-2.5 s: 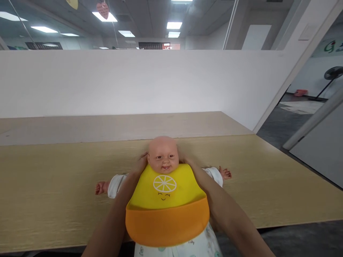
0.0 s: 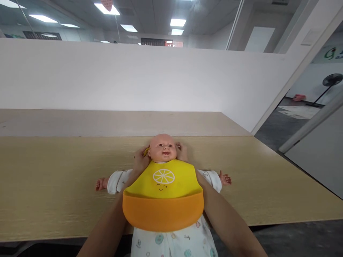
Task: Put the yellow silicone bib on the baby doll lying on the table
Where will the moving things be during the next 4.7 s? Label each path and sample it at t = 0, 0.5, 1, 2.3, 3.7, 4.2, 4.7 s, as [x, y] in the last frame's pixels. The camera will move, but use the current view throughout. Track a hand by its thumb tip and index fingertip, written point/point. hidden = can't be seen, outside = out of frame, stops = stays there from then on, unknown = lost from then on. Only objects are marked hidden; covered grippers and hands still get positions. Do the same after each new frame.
yellow silicone bib with orange pocket: [163, 194] [162, 192] [161, 190] [208, 189] [222, 158] stops
left hand: [150, 154]/[152, 146] [149, 157]/[152, 150] [147, 155]/[148, 151] [124, 190]/[124, 188] [131, 201]/[133, 197] [130, 202]/[132, 200] unknown

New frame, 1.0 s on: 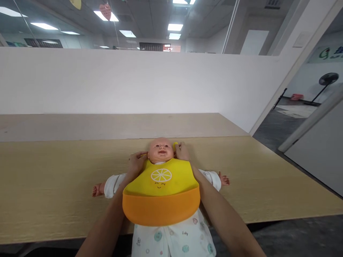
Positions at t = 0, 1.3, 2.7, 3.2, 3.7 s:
yellow silicone bib with orange pocket: [161, 191] [203, 186] [220, 159] stops
left hand: [147, 156]/[148, 153] [125, 190]/[125, 189] [131, 202]/[134, 198] [131, 202]/[132, 201] unknown
right hand: [175, 144]/[176, 148] [207, 116]/[214, 112] [252, 158]/[253, 159] [260, 162]/[261, 161] [262, 164]/[264, 162]

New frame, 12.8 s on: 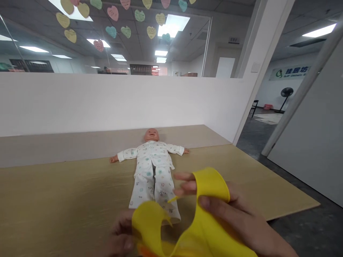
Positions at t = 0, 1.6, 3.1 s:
yellow silicone bib with orange pocket: [190, 230] [153, 152] [156, 158]
left hand: [128, 245]/[144, 230] [146, 137]/[148, 140] [146, 141]/[148, 139]
right hand: [200, 197]/[183, 190] [161, 134]/[160, 138] [151, 133]/[151, 138]

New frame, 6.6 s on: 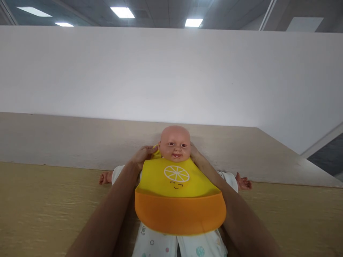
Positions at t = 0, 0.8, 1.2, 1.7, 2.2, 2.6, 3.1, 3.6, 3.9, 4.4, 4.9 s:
yellow silicone bib with orange pocket: [178, 194] [179, 195] [179, 194] [178, 193] [179, 194] [178, 192] [176, 191] [174, 187] [175, 188] [178, 184] [178, 183]
baby doll in white pajamas: [178, 213] [178, 212] [178, 212] [178, 213] [179, 212] [178, 212] [176, 210] [176, 211] [177, 213] [175, 206] [175, 206]
left hand: [160, 149]/[162, 150] [162, 151]/[156, 154] [163, 155]/[154, 159] [158, 149]/[152, 153] [160, 149]/[156, 150] [160, 147]/[162, 144] [159, 147]/[162, 147] [156, 146]/[159, 145] [155, 142]/[158, 146] [156, 144]/[155, 153] [159, 143]/[159, 152]

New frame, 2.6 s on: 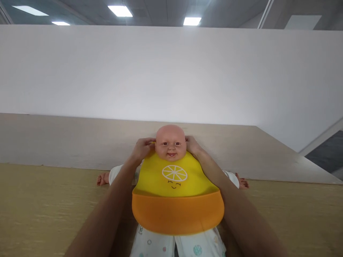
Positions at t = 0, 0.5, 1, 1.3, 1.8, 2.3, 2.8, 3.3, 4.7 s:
yellow silicone bib with orange pocket: [176, 191] [174, 190] [172, 186] [174, 187] [177, 183] [176, 182] [173, 179] [172, 176] [177, 219]
left hand: [158, 146]/[161, 144] [157, 147]/[161, 146] [155, 145]/[157, 144] [154, 142]/[156, 146] [154, 143]/[154, 152] [157, 142]/[157, 151] [158, 151]/[160, 148] [156, 160]/[154, 155] unknown
right hand: [177, 145]/[174, 144] [186, 145]/[179, 142] [183, 146]/[176, 143] [180, 144]/[175, 143] [182, 148]/[175, 146] [184, 148]/[179, 146] [187, 151]/[184, 149] [195, 161]/[192, 151] unknown

